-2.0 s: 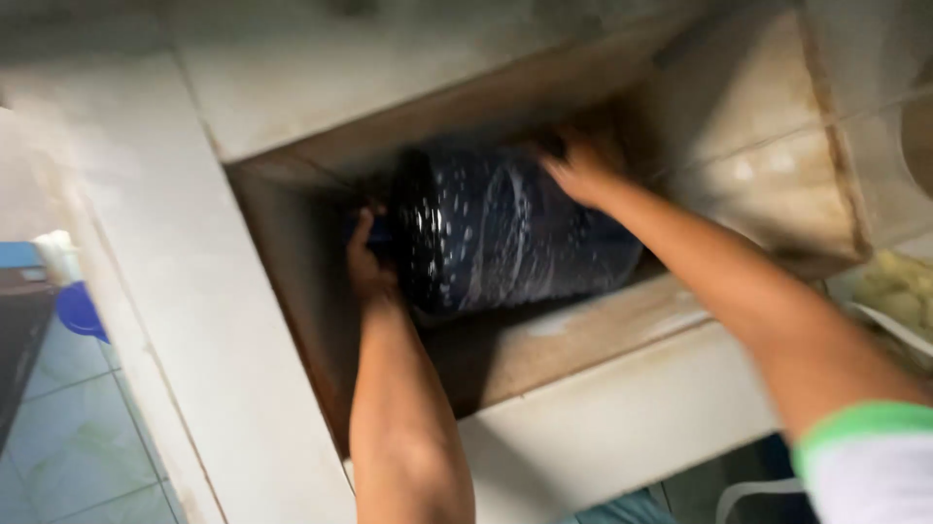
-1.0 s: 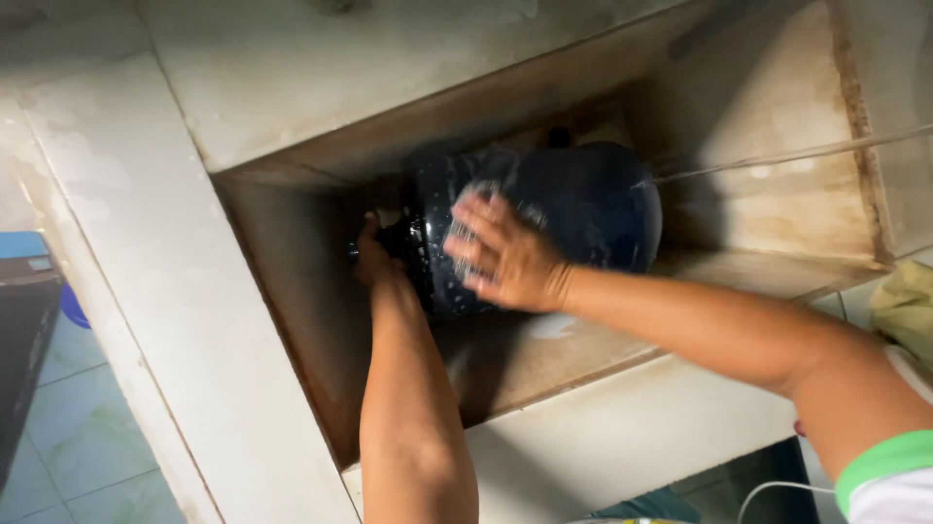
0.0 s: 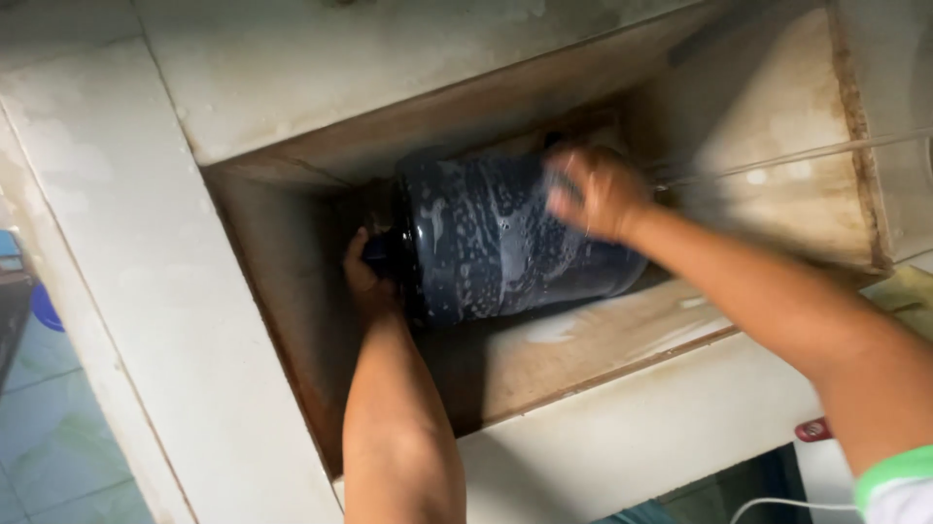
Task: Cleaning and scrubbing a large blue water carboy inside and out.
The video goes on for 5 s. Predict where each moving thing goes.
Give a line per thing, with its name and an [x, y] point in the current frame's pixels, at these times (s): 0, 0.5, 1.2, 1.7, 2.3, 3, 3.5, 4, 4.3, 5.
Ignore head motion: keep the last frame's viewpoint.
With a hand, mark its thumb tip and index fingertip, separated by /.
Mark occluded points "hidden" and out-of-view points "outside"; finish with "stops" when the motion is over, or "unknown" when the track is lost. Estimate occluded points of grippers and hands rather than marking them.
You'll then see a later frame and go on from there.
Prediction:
large blue water carboy: [513, 237] [514, 231] [529, 219] [501, 252] [450, 238] [454, 243] [460, 261] [466, 243] [468, 254] [461, 246]
steel wool scrubber: [566, 186] [534, 206] [482, 238] [573, 206] [492, 129] [464, 268] [513, 228] [545, 235] [512, 138] [535, 220]
left hand: [356, 225]/[369, 217] [347, 226]/[349, 219] [357, 208]/[372, 213] [340, 247]/[358, 236] [379, 218]/[322, 206] [376, 230]/[348, 219] [430, 175]/[419, 179] [461, 176]/[452, 165] [450, 172]/[441, 172] [451, 181]/[444, 170]
right hand: [548, 213]/[545, 179] [573, 138]/[586, 112] [466, 278]/[447, 238] [565, 213]/[555, 177] [487, 158]/[490, 122] [457, 307]/[420, 278] [506, 270]/[477, 236] [549, 256]/[518, 236] [504, 156]/[501, 134] [539, 246]/[509, 222]

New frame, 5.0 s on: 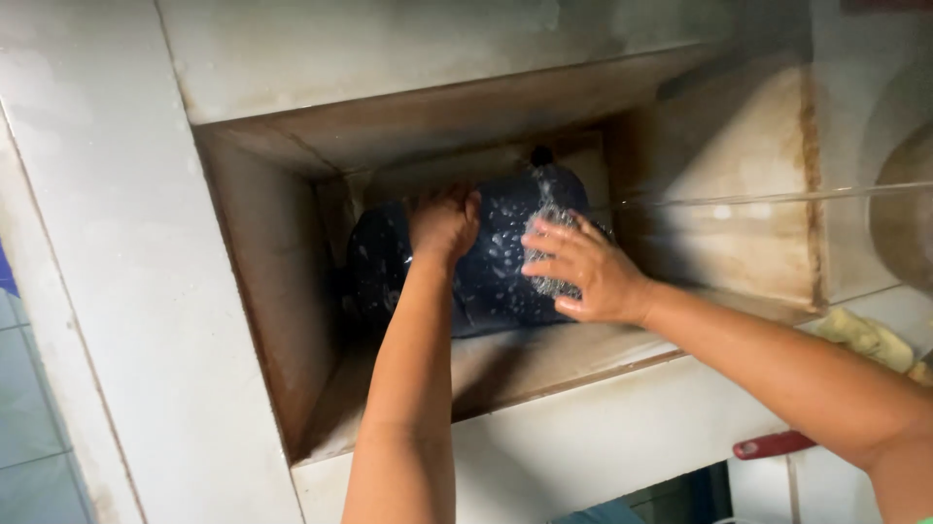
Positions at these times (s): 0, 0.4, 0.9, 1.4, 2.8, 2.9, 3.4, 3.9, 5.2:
large blue water carboy: [474, 258] [481, 256] [474, 260] [477, 274] [518, 297] [517, 293] [482, 296] [518, 254] [645, 262]
steel wool scrubber: [553, 249] [549, 190] [545, 207] [550, 221] [524, 279] [511, 258] [543, 209] [598, 279] [868, 228]
left hand: [476, 193]/[469, 181] [481, 194]/[475, 180] [485, 179]/[469, 167] [496, 212]/[486, 190] [547, 331]/[489, 217] [543, 326]/[494, 228] [563, 306]/[524, 201] [506, 269]/[445, 189] [615, 263]/[556, 200]
right hand: [551, 274]/[528, 246] [537, 215]/[533, 183] [531, 221]/[535, 187] [538, 233]/[540, 201] [506, 280]/[498, 255] [489, 268]/[490, 239] [560, 204]/[555, 189] [612, 221]/[616, 220] [860, 238]/[877, 213]

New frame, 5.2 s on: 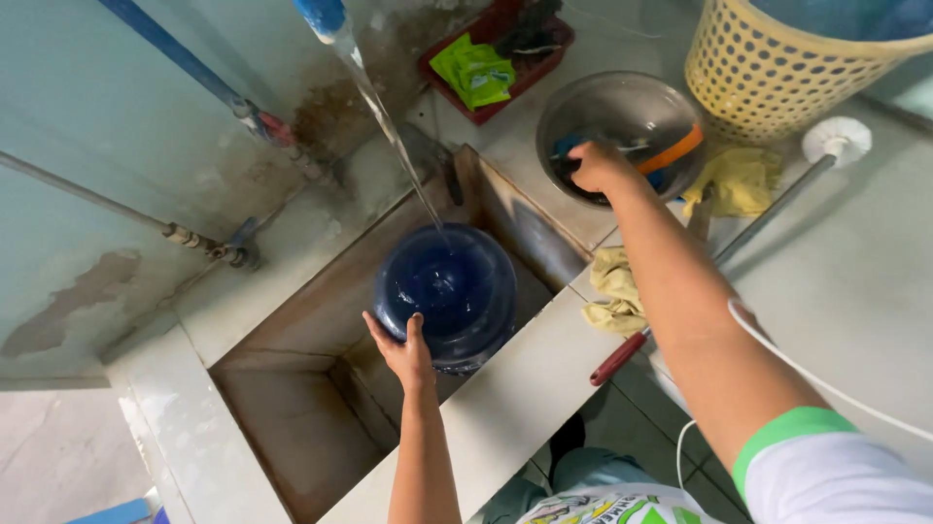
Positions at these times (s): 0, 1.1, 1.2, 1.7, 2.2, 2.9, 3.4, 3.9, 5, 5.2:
large blue water carboy: [445, 295] [451, 301] [448, 314] [434, 327] [424, 317] [430, 304] [447, 294] [468, 271] [447, 283] [449, 273]
steel wool scrubber: [571, 160] [417, 251] [435, 251] [427, 263] [460, 242] [416, 247] [448, 292] [448, 229] [483, 239] [436, 274]
left hand: [416, 313]/[368, 311] [434, 324]/[381, 323] [428, 323]/[373, 322] [398, 322]/[355, 307] [380, 317]/[359, 302] [426, 326]/[363, 319] [397, 289]/[377, 285] [446, 283]/[395, 272] [400, 280]/[376, 268] [397, 285]/[375, 273]
right hand: [570, 169]/[569, 149] [393, 281]/[380, 274] [400, 270]/[385, 264] [416, 288]/[398, 275] [430, 285]/[415, 263] [382, 289]/[370, 281] [422, 319]/[412, 310] [427, 245]/[419, 239] [448, 276]/[438, 264] [428, 305]/[418, 289]

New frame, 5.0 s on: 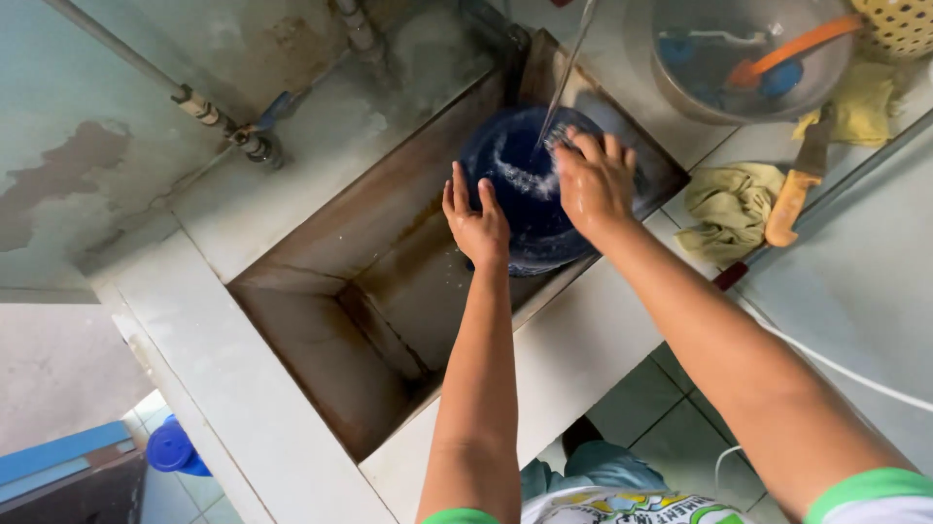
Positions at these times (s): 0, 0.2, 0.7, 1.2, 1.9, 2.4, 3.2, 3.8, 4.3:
large blue water carboy: [536, 192] [541, 180] [474, 205] [494, 206] [457, 216] [463, 224] [442, 282] [387, 347] outside
steel wool scrubber: [564, 144] [502, 180] [483, 228] [495, 196] [707, 42] stops
long bottle brush with red grip: [845, 180] [845, 180] [845, 180] [845, 180] [845, 180] outside [738, 131] [687, 271] [574, 483]
left hand: [480, 181]/[450, 163] [475, 188]/[448, 170] [418, 233]/[392, 225] [445, 211]/[411, 213] [598, 172]/[583, 142] [583, 210]/[582, 173] [502, 269]/[486, 225] [433, 306]/[390, 279] [309, 444]/[270, 436]
right hand: [545, 183]/[534, 167] [514, 216]/[503, 195] [493, 243]/[481, 224] [496, 201]/[499, 191] [875, 26]/outside outside [745, 65]/[734, 67] [701, 295]/[693, 267] [611, 474]/[595, 432]

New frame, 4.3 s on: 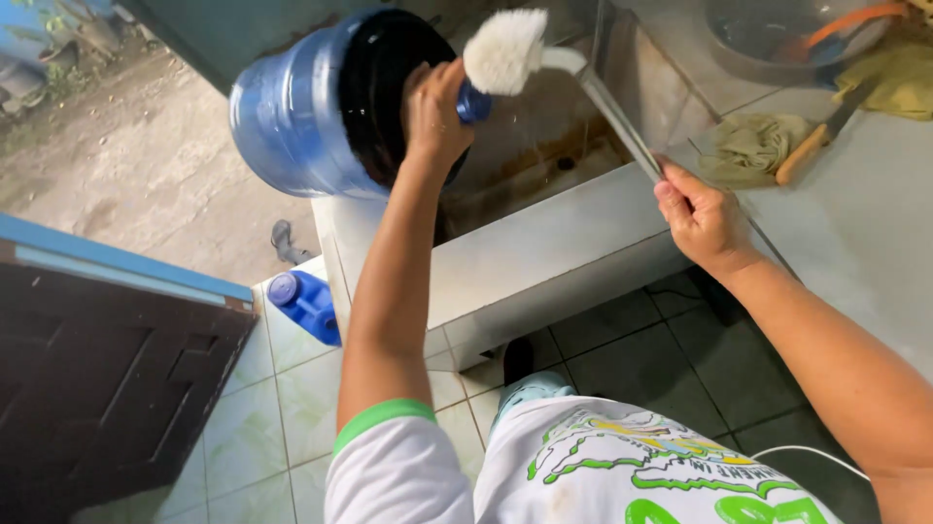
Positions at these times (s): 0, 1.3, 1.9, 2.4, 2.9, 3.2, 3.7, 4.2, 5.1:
large blue water carboy: [347, 109] [299, 118] [337, 101] [354, 99] [375, 114] [381, 111] [369, 120] [371, 150] [351, 154]
long bottle brush with red grip: [634, 143] [537, 241] [500, 168] [512, 131] [521, 125] [515, 137] [526, 182] [536, 185] [501, 226]
left hand: [470, 115]/[469, 62] [446, 157]/[455, 124] [471, 163]/[484, 140] [475, 155]/[499, 123] [511, 142]/[515, 112] [510, 149]/[519, 125] [511, 190]/[516, 159] [518, 195]/[516, 172] [494, 216]/[496, 194]
right hand: [659, 187]/[656, 152] [510, 209]/[512, 240] [502, 192]/[510, 137] [552, 122]/[554, 108] [535, 144]/[524, 85] [535, 150]/[541, 136] [533, 195]/[538, 194] [541, 200]/[547, 191] [503, 243]/[516, 243]

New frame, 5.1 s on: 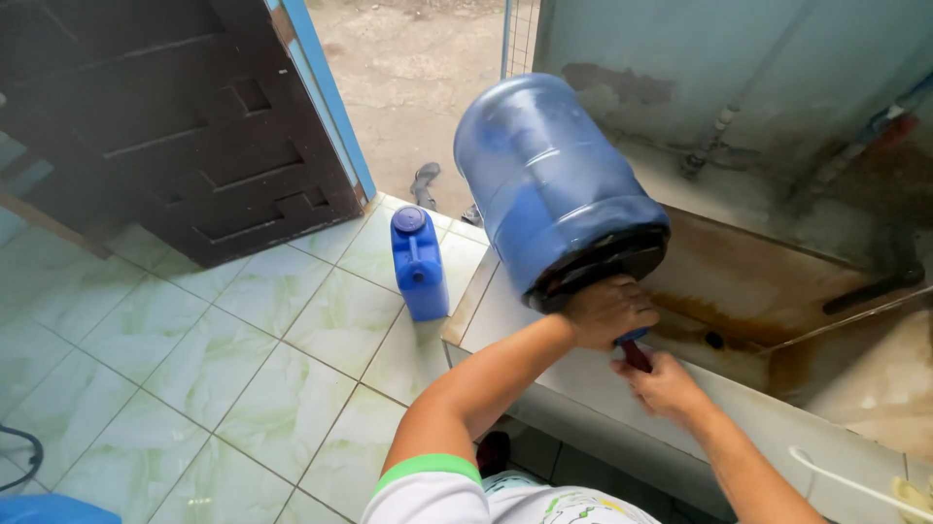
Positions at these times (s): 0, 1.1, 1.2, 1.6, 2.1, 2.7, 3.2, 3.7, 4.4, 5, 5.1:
large blue water carboy: [560, 194] [699, 207] [711, 234] [740, 259] [627, 272] [572, 219] [614, 200] [599, 205] [565, 219] [546, 239] [547, 233]
long bottle brush with red grip: [630, 349] [676, 406] [680, 412] [630, 421] [523, 436] [559, 393] [632, 379] [646, 370] [678, 343] [656, 356] [642, 361]
left hand: [629, 335]/[649, 322] [669, 379]/[701, 383] [685, 387]/[713, 390] [654, 411]/[682, 414] [524, 405]/[550, 418] [541, 372]/[564, 374] [613, 360]/[646, 348] [632, 360]/[670, 340] [655, 349]/[682, 330] [641, 357]/[665, 331] [634, 359]/[658, 336]
right hand: [615, 362]/[624, 370] [647, 403]/[651, 423] [657, 416]/[664, 442] [589, 417]/[589, 456] [515, 433]/[513, 452] [542, 400]/[551, 398] [612, 379]/[608, 373] [633, 377]/[634, 375] [670, 358]/[675, 350] [649, 374]/[648, 369] [641, 374]/[644, 372]

